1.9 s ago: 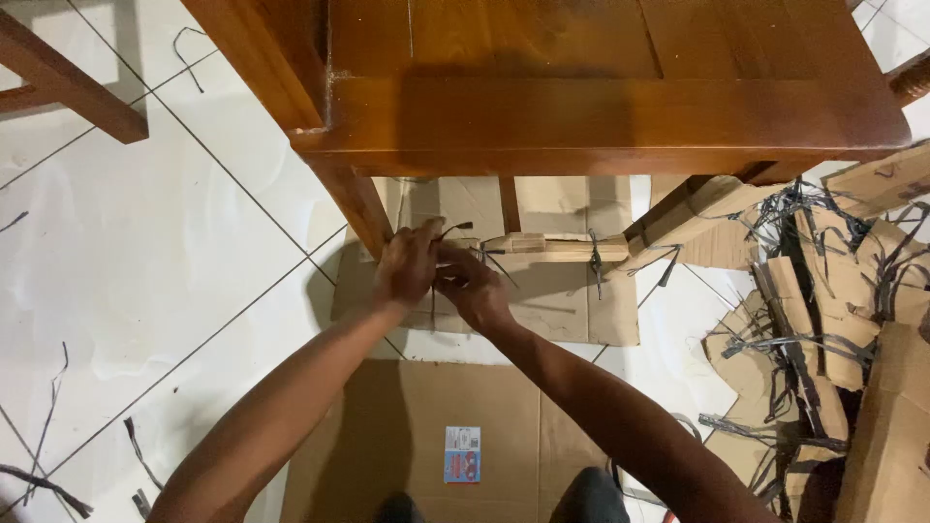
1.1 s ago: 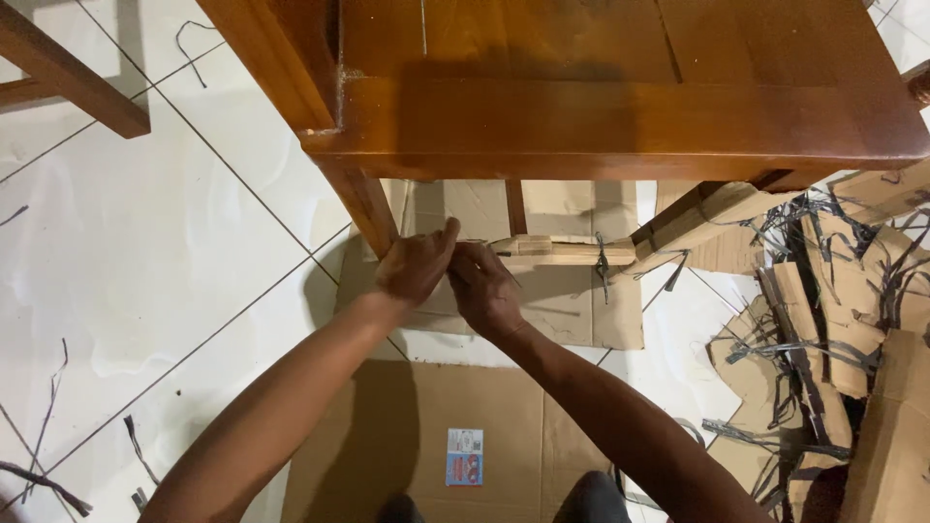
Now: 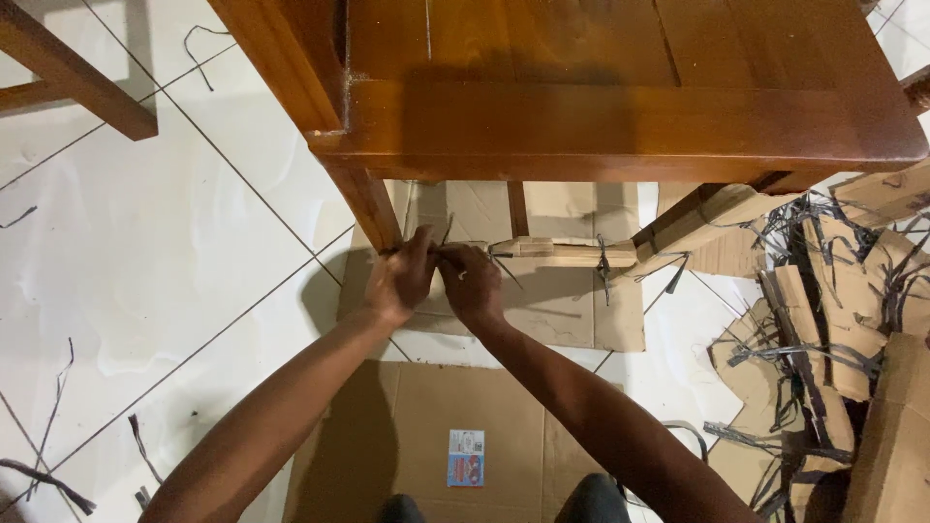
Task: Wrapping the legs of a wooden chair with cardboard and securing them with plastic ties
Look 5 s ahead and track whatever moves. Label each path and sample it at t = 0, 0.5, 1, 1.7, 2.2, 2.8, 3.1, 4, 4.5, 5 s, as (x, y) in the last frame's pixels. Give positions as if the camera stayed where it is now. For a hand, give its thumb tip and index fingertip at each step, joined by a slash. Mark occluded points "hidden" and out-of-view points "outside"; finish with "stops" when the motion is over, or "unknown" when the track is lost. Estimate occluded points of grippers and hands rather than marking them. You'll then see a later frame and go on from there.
wooden chair: (535, 100) (535, 100) (535, 100) (535, 100) (535, 100) (535, 100) (535, 100) (535, 100) (533, 97) (519, 58)
black plastic tie: (440, 245) (439, 248) (442, 249) (447, 261) (451, 262) (452, 262) (451, 263) (508, 232) stops
left hand: (436, 251)/(434, 243) (439, 272)/(432, 256) (432, 268)/(432, 257) (430, 250)/(433, 257) (434, 246)/(432, 247) (432, 246)/(432, 249) (426, 250)/(431, 257) (418, 292)/(408, 296) (410, 231)/(382, 216) (408, 186)/(403, 167)
right hand: (438, 257)/(438, 254) (435, 259)/(435, 258) (438, 253)/(438, 255) (441, 272)/(450, 262) (449, 282)/(446, 279) (453, 290)/(453, 293) (450, 295)/(455, 292) (558, 294)/(558, 293) (517, 273)/(537, 241) (524, 223)/(527, 187)

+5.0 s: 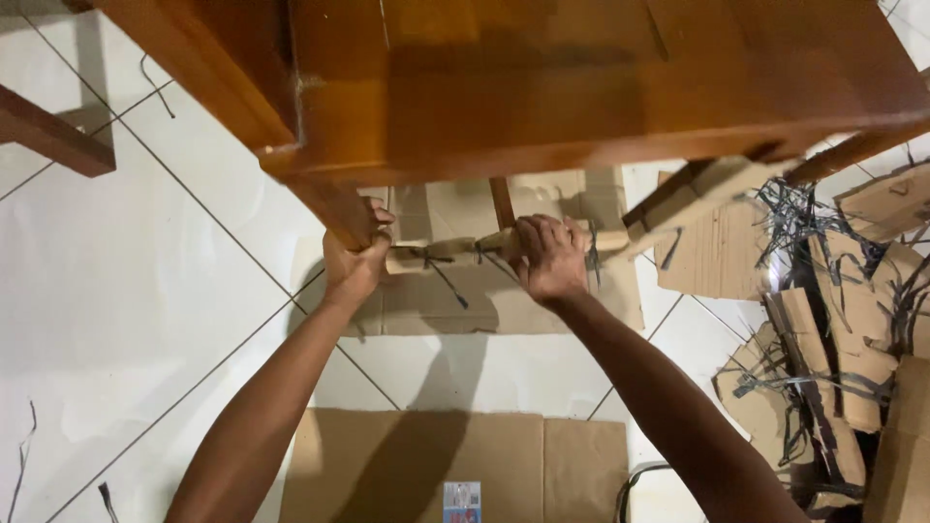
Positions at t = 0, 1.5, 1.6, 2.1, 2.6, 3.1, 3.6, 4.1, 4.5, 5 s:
wooden chair: (506, 90) (448, 82) (444, 80) (426, 99) (401, 102) stops
cardboard strip with blue print: hidden hidden hidden outside outside outside outside outside outside (783, 397)
left hand: (389, 233)/(381, 215) (456, 305)/(439, 297) (463, 303)/(450, 292) (506, 325)/(474, 290) (571, 425)/(557, 395) (690, 502)/(685, 486) outside/(694, 522) (662, 507)/(662, 493) (706, 498)/(704, 487) (678, 492)/(728, 487)
right hand: (517, 259)/(519, 221) (515, 254)/(540, 227) (520, 247)/(545, 222) (535, 254)/(547, 217) (614, 389)/(615, 368) outside/(773, 508) outside outside outside/(880, 511) (684, 516)/(687, 501)

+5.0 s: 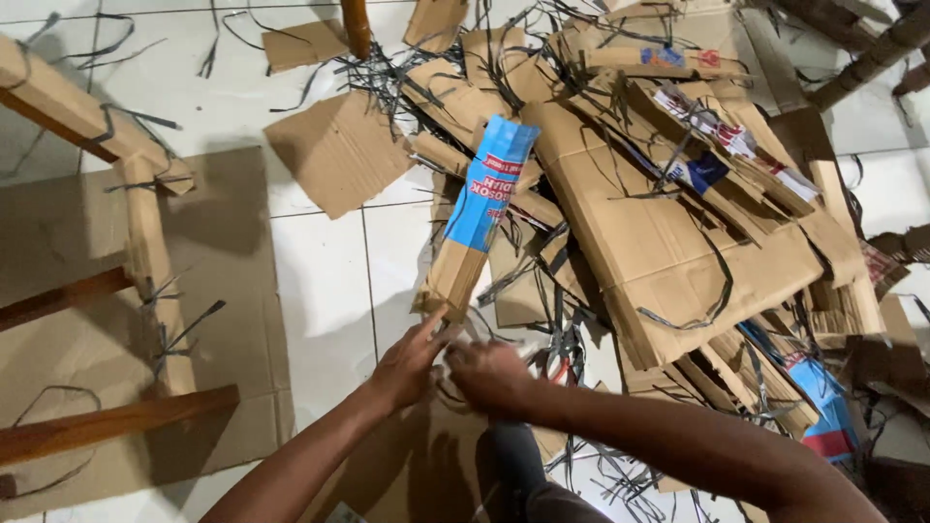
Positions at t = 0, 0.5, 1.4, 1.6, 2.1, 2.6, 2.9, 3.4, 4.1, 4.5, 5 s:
cardboard strip with blue print: (477, 218) (478, 219) (434, 294) (430, 312) (210, 360) (120, 406) (129, 417) (125, 402) (120, 398) (117, 398) (145, 382)
black plastic tie: hidden (439, 335) (370, 350) (379, 380) (343, 425) (343, 425) (343, 425) (343, 425) (343, 425) (343, 425) (323, 417)
left hand: (437, 366)/(458, 328) (413, 374)/(418, 345) (352, 359)/(344, 361) (368, 412)/(363, 385) (179, 428)/(180, 420) (59, 495)/(71, 510) (38, 512)/outside (65, 473)/(29, 493) (103, 437)/(30, 432) (50, 425)/(27, 440) (122, 400)/(78, 391)
right hand: (461, 372)/(454, 361) (498, 311)/(471, 293) (370, 261)/(367, 273) (339, 269)/(333, 281) (123, 355)/(97, 347) (56, 492)/outside (82, 476)/(21, 392) (70, 476)/(14, 377) (92, 455)/(14, 382) (96, 433)/(49, 393) (299, 415)/(299, 400)

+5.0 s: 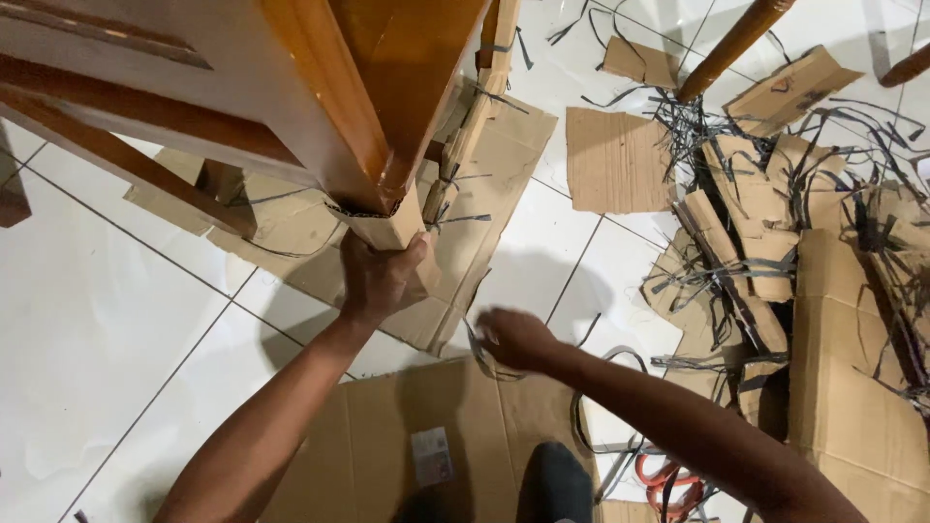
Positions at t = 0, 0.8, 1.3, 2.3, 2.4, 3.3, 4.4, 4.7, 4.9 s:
black plastic tie: (482, 357) (458, 220) (417, 226) (321, 249) (326, 248) (349, 275) (375, 278) (393, 281) (409, 260)
left hand: (428, 244)/(406, 218) (428, 237)/(408, 208) (440, 238)/(420, 216) (430, 259)/(411, 251) (397, 249)/(404, 245) (385, 248)/(377, 259) (411, 259)/(407, 259) (417, 272)/(411, 264) (425, 277)/(427, 270)
right hand: (478, 344)/(481, 332) (459, 225)/(451, 214) (385, 255)/(403, 195) (370, 248)/(398, 240) (378, 247)/(410, 240) (387, 247)/(413, 220) (420, 301)/(418, 312) (431, 266)/(430, 267) (407, 253)/(412, 256)

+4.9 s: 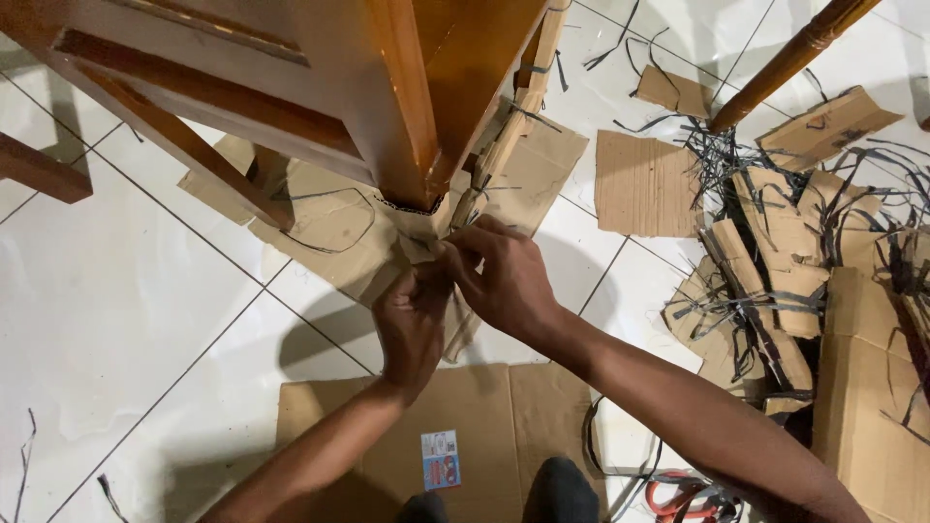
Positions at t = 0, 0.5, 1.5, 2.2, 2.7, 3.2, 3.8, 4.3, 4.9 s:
left hand: (454, 272)/(456, 265) (449, 269)/(450, 266) (448, 265)/(428, 253) (448, 267)/(430, 266) (429, 261)/(423, 253) (422, 272)/(437, 278) (446, 269)/(448, 275) (435, 271)/(445, 276) (432, 277)/(442, 276)
right hand: (440, 245)/(444, 249) (436, 254)/(438, 261) (444, 276)/(437, 256) (447, 257)/(444, 243) (458, 235)/(446, 233) (453, 247)/(448, 242) (461, 232)/(452, 226) (471, 256)/(457, 254) (453, 257)/(443, 254)

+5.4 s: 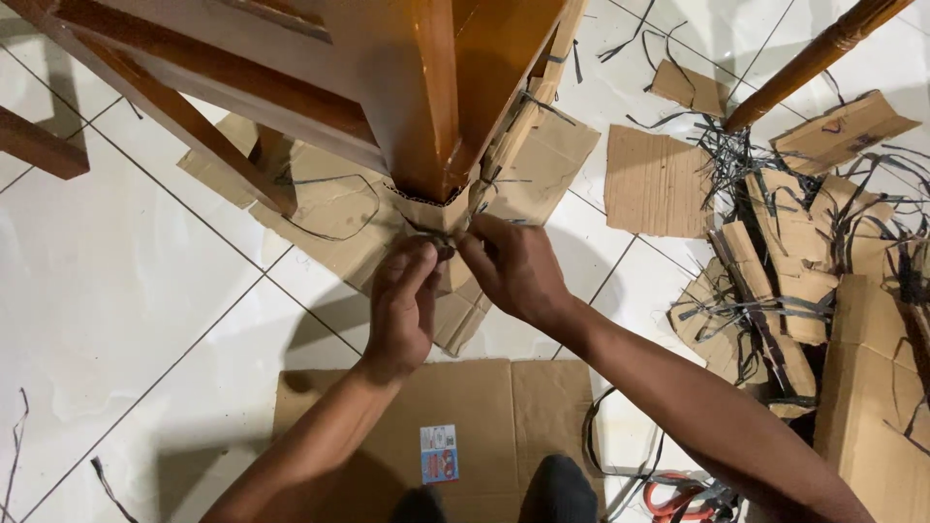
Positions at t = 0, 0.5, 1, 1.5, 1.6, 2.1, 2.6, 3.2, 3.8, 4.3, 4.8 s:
left hand: (432, 245)/(441, 246) (443, 264)/(446, 270) (376, 238)/(390, 260) (403, 244)/(423, 273) (396, 236)/(424, 267) (400, 224)/(412, 263) (398, 248)/(415, 272) (424, 281)/(443, 292) (441, 251)/(444, 234) (447, 242)/(447, 240) (445, 241)/(446, 243)
right hand: (462, 235)/(473, 254) (462, 257)/(463, 267) (487, 222)/(492, 229) (529, 168)/(511, 189) (520, 158)/(514, 188) (499, 123)/(498, 157) (469, 223)/(468, 213) (461, 254)/(449, 247) (455, 246)/(450, 247) (464, 251)/(469, 244) (465, 251)/(466, 242)

